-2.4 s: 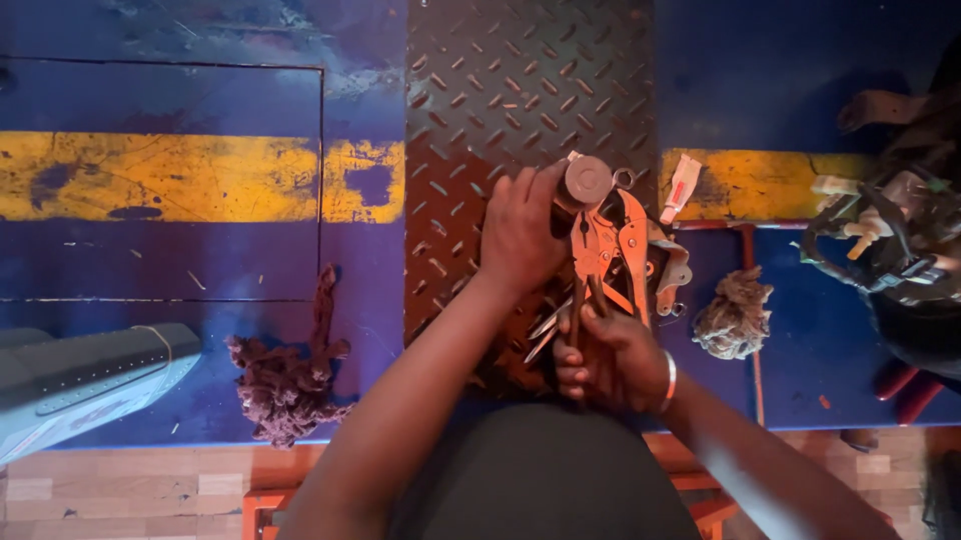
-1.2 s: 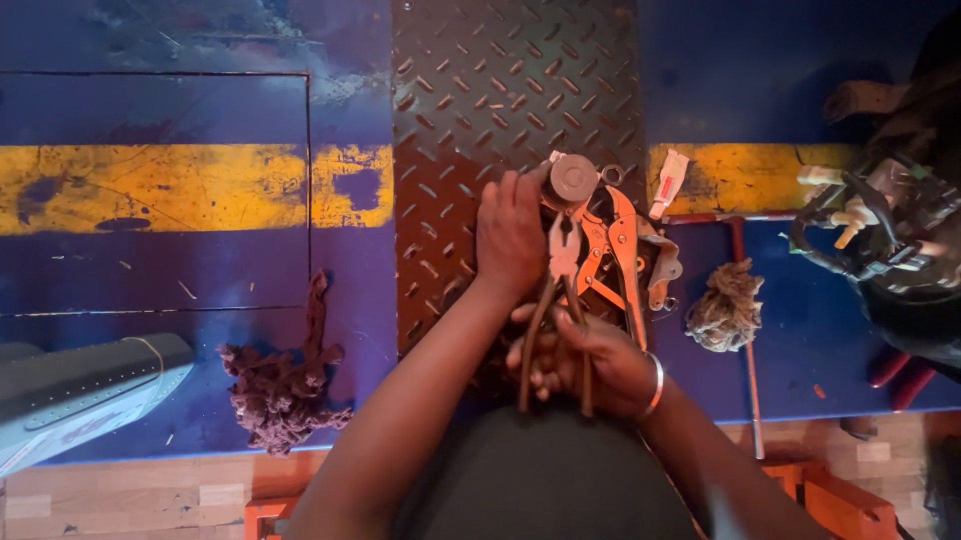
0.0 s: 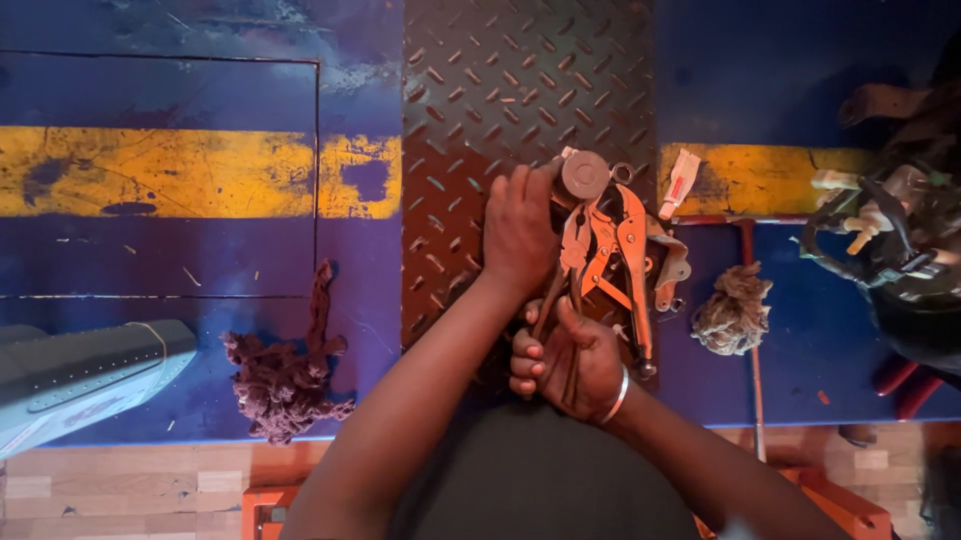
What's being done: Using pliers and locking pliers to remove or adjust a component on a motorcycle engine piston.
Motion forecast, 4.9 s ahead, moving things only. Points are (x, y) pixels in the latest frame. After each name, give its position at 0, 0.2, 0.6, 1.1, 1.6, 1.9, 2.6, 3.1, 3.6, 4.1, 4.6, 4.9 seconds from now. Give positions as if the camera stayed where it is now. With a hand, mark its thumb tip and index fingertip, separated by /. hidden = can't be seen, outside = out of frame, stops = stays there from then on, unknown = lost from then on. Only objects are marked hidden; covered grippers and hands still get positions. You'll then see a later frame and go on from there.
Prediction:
metal block unit with round cylinder cap: (580, 179) (580, 179) (580, 181) (572, 182) (571, 182) (570, 179) (569, 183) (567, 181) (551, 193) (551, 193) (551, 193) (563, 188)
dark-handled combination pliers: (569, 282) (570, 281) (582, 280) (567, 280) (569, 277) (570, 271) (569, 272) (672, 278) (709, 278) stops
silver locking pliers: (619, 260) (619, 260) (619, 260) (619, 260) (619, 260) (619, 260) (619, 260) (619, 260) (606, 262) (658, 300) (615, 330) (605, 324)
left hand: (565, 203)/(551, 165) (563, 202)/(554, 163) (567, 208)/(558, 162) (550, 201)/(545, 167) (535, 201)/(537, 182) (535, 197)/(536, 184) (538, 202)/(536, 180) (573, 220)/(537, 172) (559, 313)/(554, 297) (600, 367)/(613, 325) (561, 252)/(561, 160) (599, 250)/(586, 159)
right hand: (568, 296)/(535, 321) (568, 297)/(537, 322) (590, 300)/(563, 328) (567, 299)/(519, 320) (564, 293)/(533, 327) (564, 291)/(533, 324) (569, 292)/(542, 329) (652, 320)/(651, 311) (607, 331)/(642, 294) (668, 394)/(626, 296) (626, 407)/(573, 304) (611, 412)/(557, 308)

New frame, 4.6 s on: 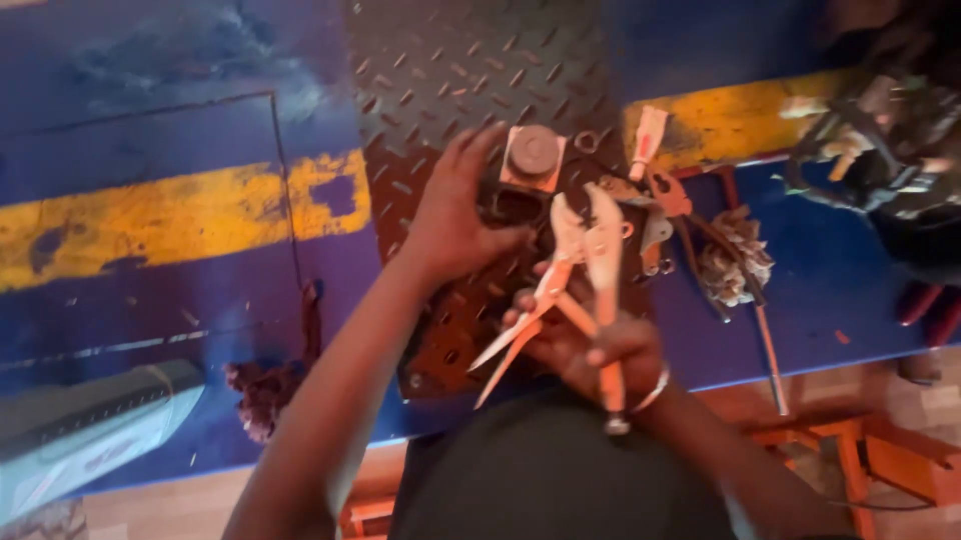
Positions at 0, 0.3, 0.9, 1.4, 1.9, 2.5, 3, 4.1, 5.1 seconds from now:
metal block unit with round cylinder cap: (530, 165) (533, 162) (574, 158) (585, 149) (585, 150) (583, 149) (583, 147) (586, 158) (619, 162)
silver locking pliers: (580, 285) (566, 282) (594, 291) (600, 296) (600, 295) (597, 294) (594, 296) (594, 311) (605, 321)
left hand: (524, 221)/(500, 130) (565, 213)/(532, 125) (614, 195)/(582, 83) (623, 192)/(595, 73) (621, 194)/(590, 80) (615, 205)/(592, 83) (605, 217)/(602, 75) (611, 222)/(613, 86) (595, 232)/(640, 97)
right hand: (601, 359)/(541, 268) (586, 365)/(524, 274) (603, 407)/(538, 293) (606, 412)/(541, 327) (601, 411)/(542, 325) (606, 410)/(542, 331) (611, 412)/(539, 336) (614, 426)/(548, 360) (615, 443)/(557, 378)

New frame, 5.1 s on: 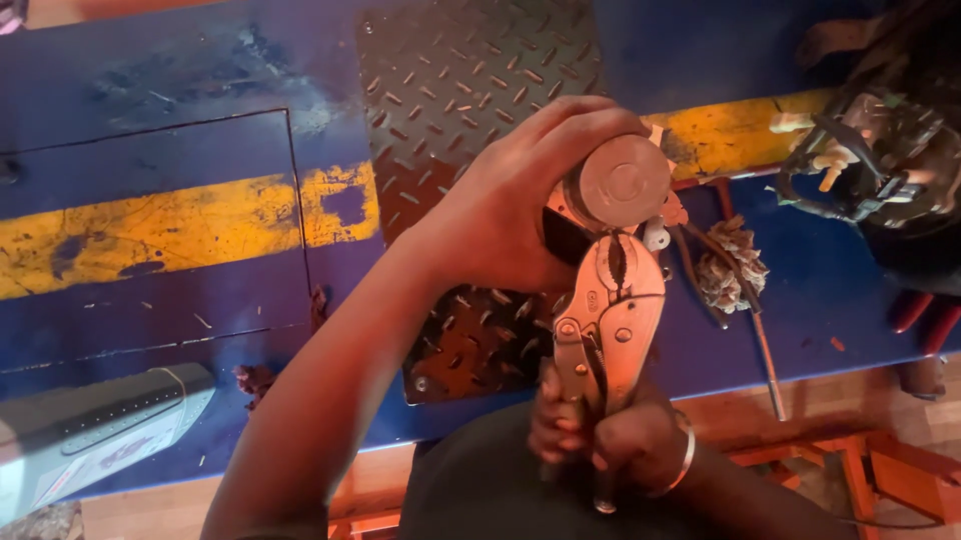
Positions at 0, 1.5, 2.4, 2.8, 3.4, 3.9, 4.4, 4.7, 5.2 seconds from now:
metal block unit with round cylinder cap: (616, 189) (589, 217) (620, 254) (627, 259) (581, 263) (534, 200) (582, 160) (620, 170) (536, 58)
silver locking pliers: (604, 341) (594, 364) (607, 386) (604, 389) (574, 380) (546, 324) (561, 311) (569, 314) (612, 393)
left hand: (590, 253)/(626, 130) (589, 272)/(605, 150) (650, 304)/(643, 186) (591, 302)/(647, 204) (518, 316)/(615, 197) (483, 263)/(555, 129) (519, 237)/(618, 84) (532, 238)/(677, 82) (490, 161)/outside
right hand: (613, 460)/(556, 395) (614, 456)/(559, 414) (584, 469)/(581, 472) (579, 467)/(580, 471) (580, 462)/(571, 461) (562, 408)/(539, 418) (567, 429)/(538, 424) (545, 424)/(535, 413) (603, 441)/(555, 384)

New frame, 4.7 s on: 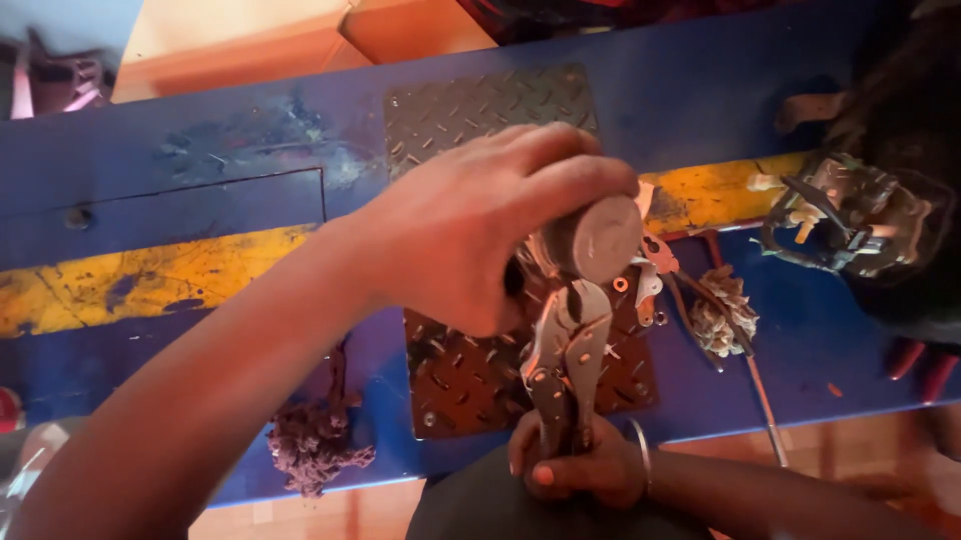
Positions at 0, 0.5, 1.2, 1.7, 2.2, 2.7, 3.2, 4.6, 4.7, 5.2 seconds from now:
metal block unit with round cylinder cap: (589, 243) (511, 158) (552, 221) (557, 229) (539, 224) (545, 233) (538, 236) (560, 248) (559, 248) (549, 250)
silver locking pliers: (566, 369) (605, 449) (586, 404) (574, 403) (597, 398) (588, 381) (566, 411) (577, 399) (577, 399) (568, 396)
left hand: (518, 299)/(627, 176) (479, 235)/(533, 72) (582, 251)/(527, 163) (600, 257)/(534, 169) (566, 251)/(521, 165) (576, 261)/(521, 176) (566, 268)/(517, 185) (592, 284)/(546, 201) (592, 282)/(547, 199) (586, 285)/(537, 199)
right hand: (542, 479)/(533, 468) (597, 498)/(549, 438) (604, 515)/(514, 438) (570, 504)/(498, 423) outside/(520, 434) (581, 518)/(531, 382) (569, 521)/(501, 421) (587, 535)/(517, 411) (584, 532)/(519, 407) (573, 532)/(512, 411)

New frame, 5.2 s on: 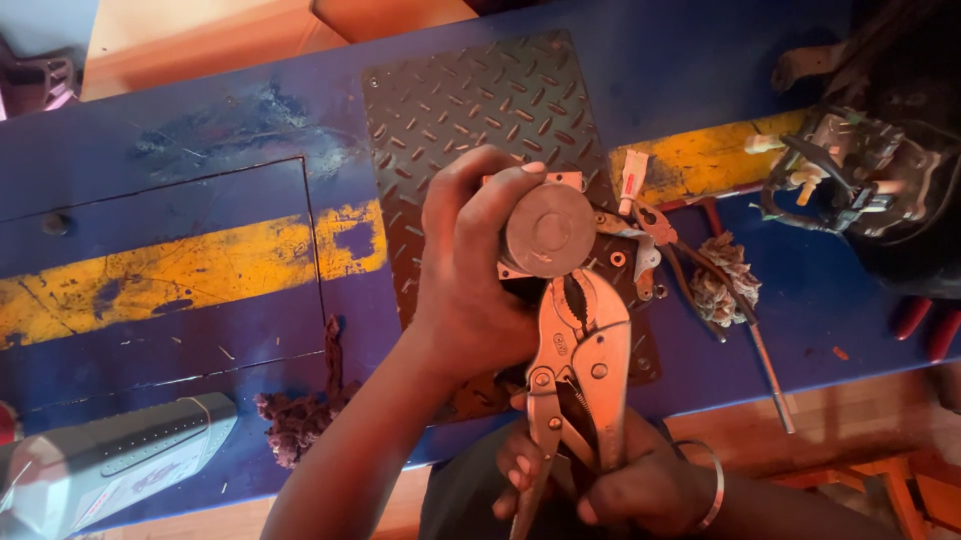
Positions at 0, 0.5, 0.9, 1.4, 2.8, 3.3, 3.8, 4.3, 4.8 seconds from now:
metal block unit with round cylinder cap: (547, 231) (543, 238) (532, 246) (530, 251) (472, 238) (498, 285) (487, 274) stops
silver locking pliers: (575, 381) (576, 385) (574, 391) (572, 392) (570, 369) (668, 337) (618, 242) (592, 119) (573, 108)
left hand: (588, 266)/(529, 177) (582, 262)/(523, 186) (572, 259)/(513, 187) (571, 268)/(517, 193) (506, 277)/(458, 197) (512, 312)/(481, 249) (401, 428)/(237, 378) (417, 498)/(268, 421) (422, 375)/(398, 341)
right hand: (587, 521)/(518, 399) (593, 529)/(518, 407) (593, 532)/(514, 414) (604, 533)/(518, 425) (649, 447)/(551, 360) (713, 384)/(695, 362) (682, 241)/(644, 196) (612, 107)/(615, 101) (652, 145)/(640, 127)

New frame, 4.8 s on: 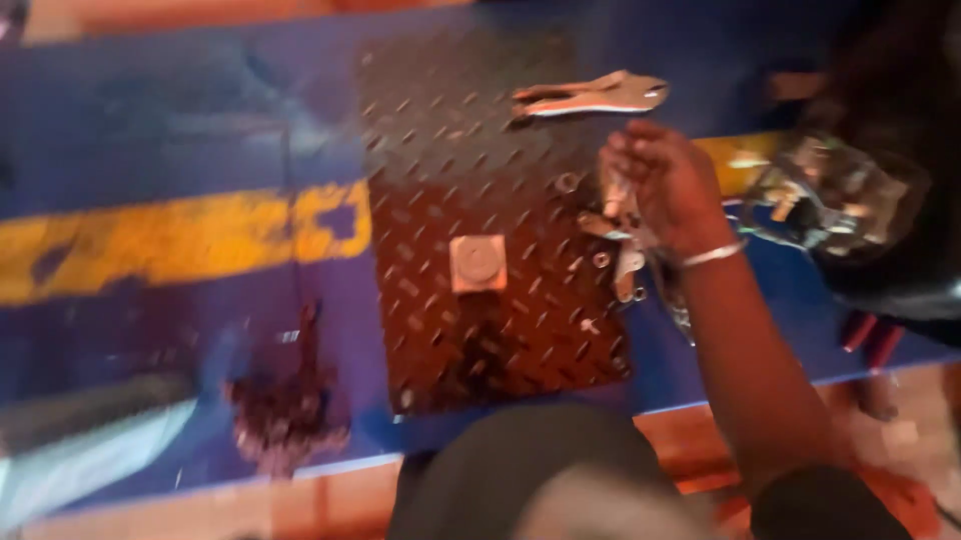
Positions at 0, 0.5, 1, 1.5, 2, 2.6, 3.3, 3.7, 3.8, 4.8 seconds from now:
metal block unit with round cylinder cap: (479, 266) (479, 266) (479, 266) (490, 285) (506, 233) (512, 222) (515, 224) (521, 220) (521, 219) (521, 212)
dark-handled combination pliers: (662, 278) (662, 278) (667, 243) (737, 221) (584, 319) (533, 310) (534, 310) (560, 299) (547, 301) (576, 280)
left hand: (408, 373)/(384, 338) (422, 434)/(413, 398) (642, 433)/(655, 361) (512, 329)/(483, 237) (514, 287)/(502, 202) (522, 259)/(500, 191) (520, 257)/(501, 193) (532, 253)/(502, 190) (524, 245)/(501, 189) (538, 248)/(501, 184)
right hand: (643, 145)/(630, 127) (654, 267)/(667, 229) (655, 260)/(675, 250) (717, 262)/(721, 239) (607, 387)/(567, 332) (548, 367)/(537, 335) (545, 365)/(524, 328) (596, 350)/(578, 329) (570, 359)/(554, 335) (614, 321)/(584, 330)

